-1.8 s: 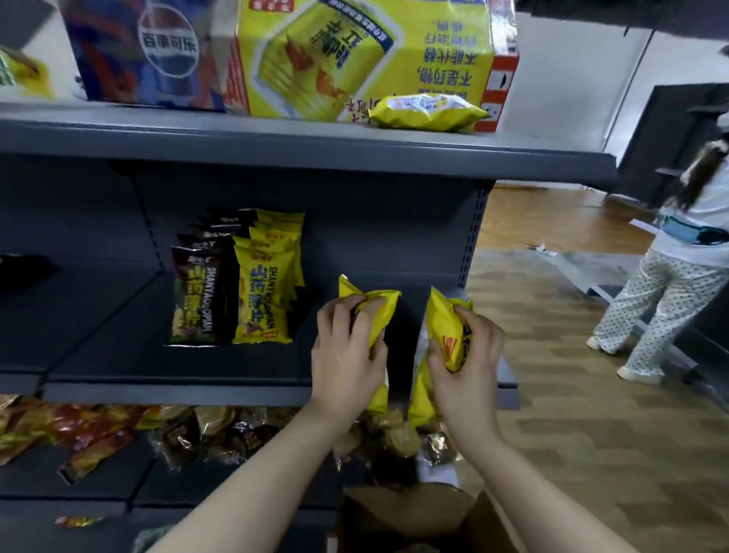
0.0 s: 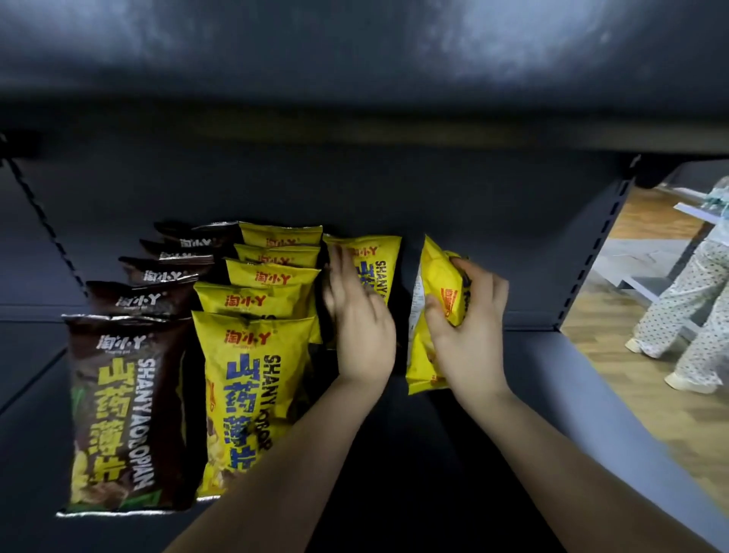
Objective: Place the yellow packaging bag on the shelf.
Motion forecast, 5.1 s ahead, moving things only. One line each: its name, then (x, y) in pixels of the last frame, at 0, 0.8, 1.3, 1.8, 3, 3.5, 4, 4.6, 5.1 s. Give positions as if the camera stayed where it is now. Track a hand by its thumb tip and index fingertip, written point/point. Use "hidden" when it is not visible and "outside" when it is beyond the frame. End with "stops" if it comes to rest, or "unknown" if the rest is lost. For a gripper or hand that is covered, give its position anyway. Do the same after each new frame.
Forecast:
yellow snack bag: (364, 285) (363, 243) stops
yellow snack bag: (435, 316) (365, 291) (362, 296) (356, 271) stops
left hand: (367, 286)/(345, 249) (376, 283)/(364, 288) (368, 266)/(340, 288) (434, 389)/(428, 326) outside unknown

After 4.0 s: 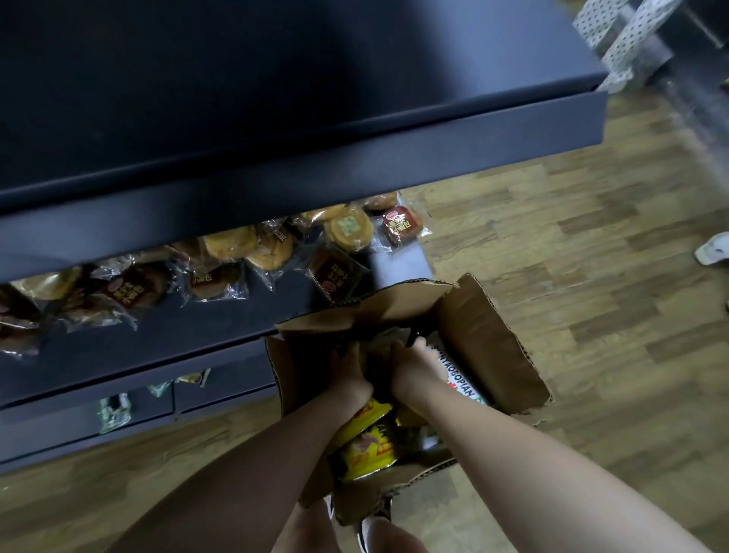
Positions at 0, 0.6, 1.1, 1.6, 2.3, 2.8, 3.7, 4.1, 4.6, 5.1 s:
yellow snack bag: (357, 401) (386, 372) (466, 397) hidden outside outside outside stops
yellow snack bag: (408, 393) (450, 364) (554, 367) hidden outside outside outside outside outside outside
left hand: (367, 373)/(355, 337) (401, 353)/(400, 303) (488, 390)/(477, 274) unknown
right hand: (392, 356)/(399, 337) (438, 335)/(439, 292) (547, 337)/(588, 263) unknown

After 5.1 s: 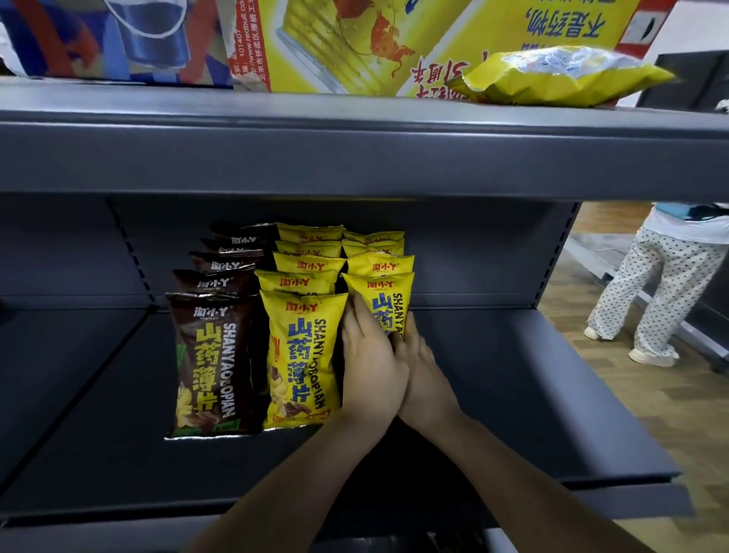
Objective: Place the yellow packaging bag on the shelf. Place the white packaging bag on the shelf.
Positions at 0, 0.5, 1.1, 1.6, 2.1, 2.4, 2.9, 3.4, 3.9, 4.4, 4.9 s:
yellow snack bag: (382, 322) (376, 330) (367, 319) (341, 285) stops
left hand: (397, 331)/(353, 287) (324, 361)/(296, 311) (338, 359)/(295, 311) (525, 530)/(524, 492) outside outside outside outside outside outside outside
right hand: (364, 361)/(390, 311) (365, 384)/(406, 316) (378, 379)/(411, 333) (532, 468)/(512, 453) outside outside outside outside outside outside outside

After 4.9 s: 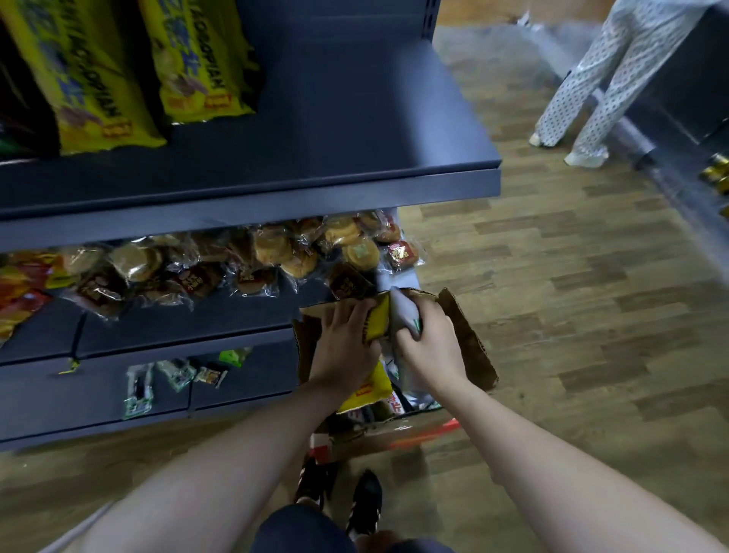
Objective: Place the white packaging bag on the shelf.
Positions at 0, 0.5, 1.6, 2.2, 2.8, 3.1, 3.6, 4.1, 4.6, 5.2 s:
yellow snack bag: (369, 353) (366, 316) (188, 39) (186, 45) (193, 59) stops
white snack bag: (404, 340) (414, 306) (273, 2) (287, 12) outside outside outside outside outside outside
left hand: (374, 339)/(372, 300) (371, 300)/(364, 253) (217, 39)/outside (229, 16)/outside (343, 10)/outside outside outside outside (313, 35)/(319, 18) (344, 137)/(380, 117)
right hand: (402, 330)/(404, 309) (406, 287)/(423, 234) outside outside outside outside (291, 15)/(293, 1) outside (322, 27)/(322, 40) (408, 75)/(390, 63)

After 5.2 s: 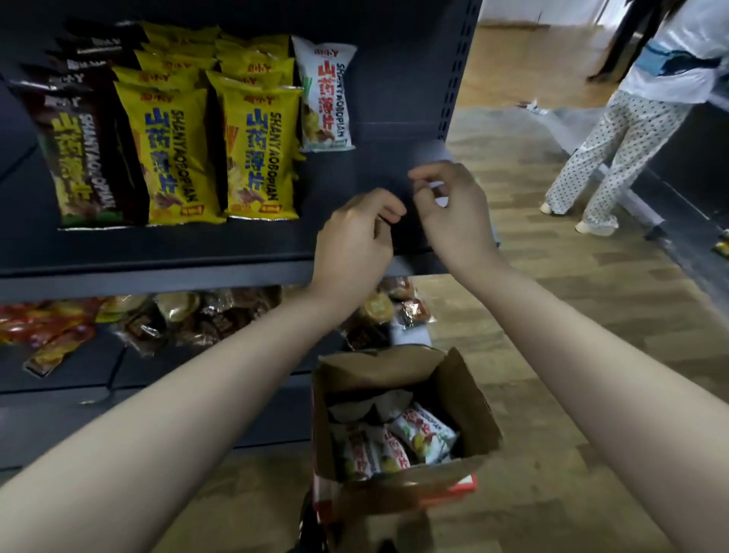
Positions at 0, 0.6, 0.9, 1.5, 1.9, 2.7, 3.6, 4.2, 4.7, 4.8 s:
white snack bag: (355, 452) (355, 452) (355, 452) (367, 455) (365, 447) (368, 442) (371, 395) (371, 348) (345, 227) (339, 198)
white snack bag: (388, 450) (388, 450) (388, 450) (405, 446) (404, 447) (407, 444) (418, 395) (456, 377) (449, 236) (438, 205)
left hand: (372, 228)/(400, 213) (387, 382)/(389, 381) (369, 412)/(369, 413) (369, 451)/(357, 440) (367, 444)/(365, 451) (374, 429)/(369, 418) (375, 387)/(372, 351) (358, 366)/(367, 314) (352, 249)/(348, 195) (346, 229)/(341, 171)
right hand: (422, 184)/(409, 174) (408, 376)/(412, 379) (409, 408)/(416, 399) (413, 467)/(423, 459) (404, 443)/(402, 416) (391, 441)/(398, 425) (410, 388)/(408, 363) (432, 348)/(442, 304) (421, 217)/(431, 166) (414, 189)/(427, 139)

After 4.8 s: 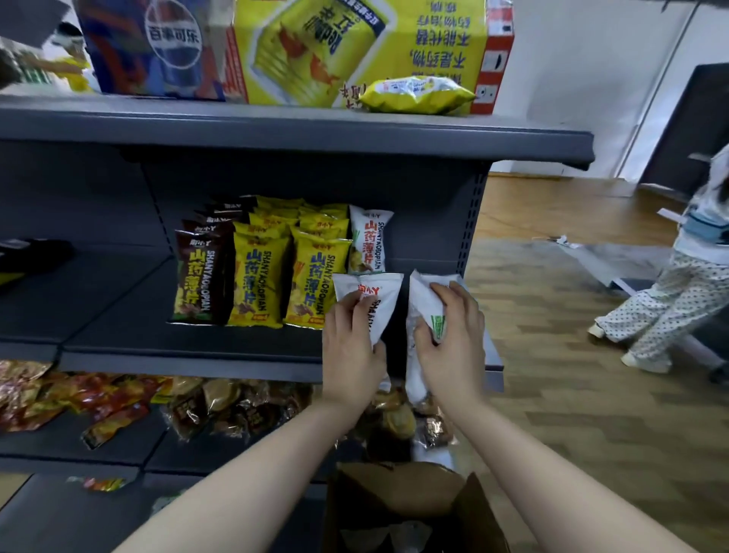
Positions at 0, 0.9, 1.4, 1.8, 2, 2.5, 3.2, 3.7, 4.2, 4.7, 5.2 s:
white snack bag: (367, 319) (377, 256) (370, 246) (369, 247) (369, 245) (370, 220) stops
white snack bag: (428, 333) (417, 261) (415, 260) (413, 261) (411, 262) (373, 251) (373, 257) (371, 253) (369, 251) stops
left hand: (371, 342)/(371, 300) (384, 271)/(387, 242) (380, 262)/(372, 225) (387, 258)/(374, 228) (377, 243)/(369, 231) (363, 247)/(376, 245) (363, 238)/(354, 232) (389, 252)/(350, 236) (375, 264)/(378, 239) (324, 262)/(319, 232) (325, 263)/(296, 230)
right hand: (422, 317)/(431, 284) (412, 248)/(425, 231) (411, 246)/(419, 231) (411, 251)/(417, 231) (409, 252)/(415, 232) (372, 243)/(381, 229) (365, 272)/(374, 249) (354, 264)/(364, 253) (362, 269)/(377, 263) (322, 293)/(333, 252) (312, 283)/(323, 249)

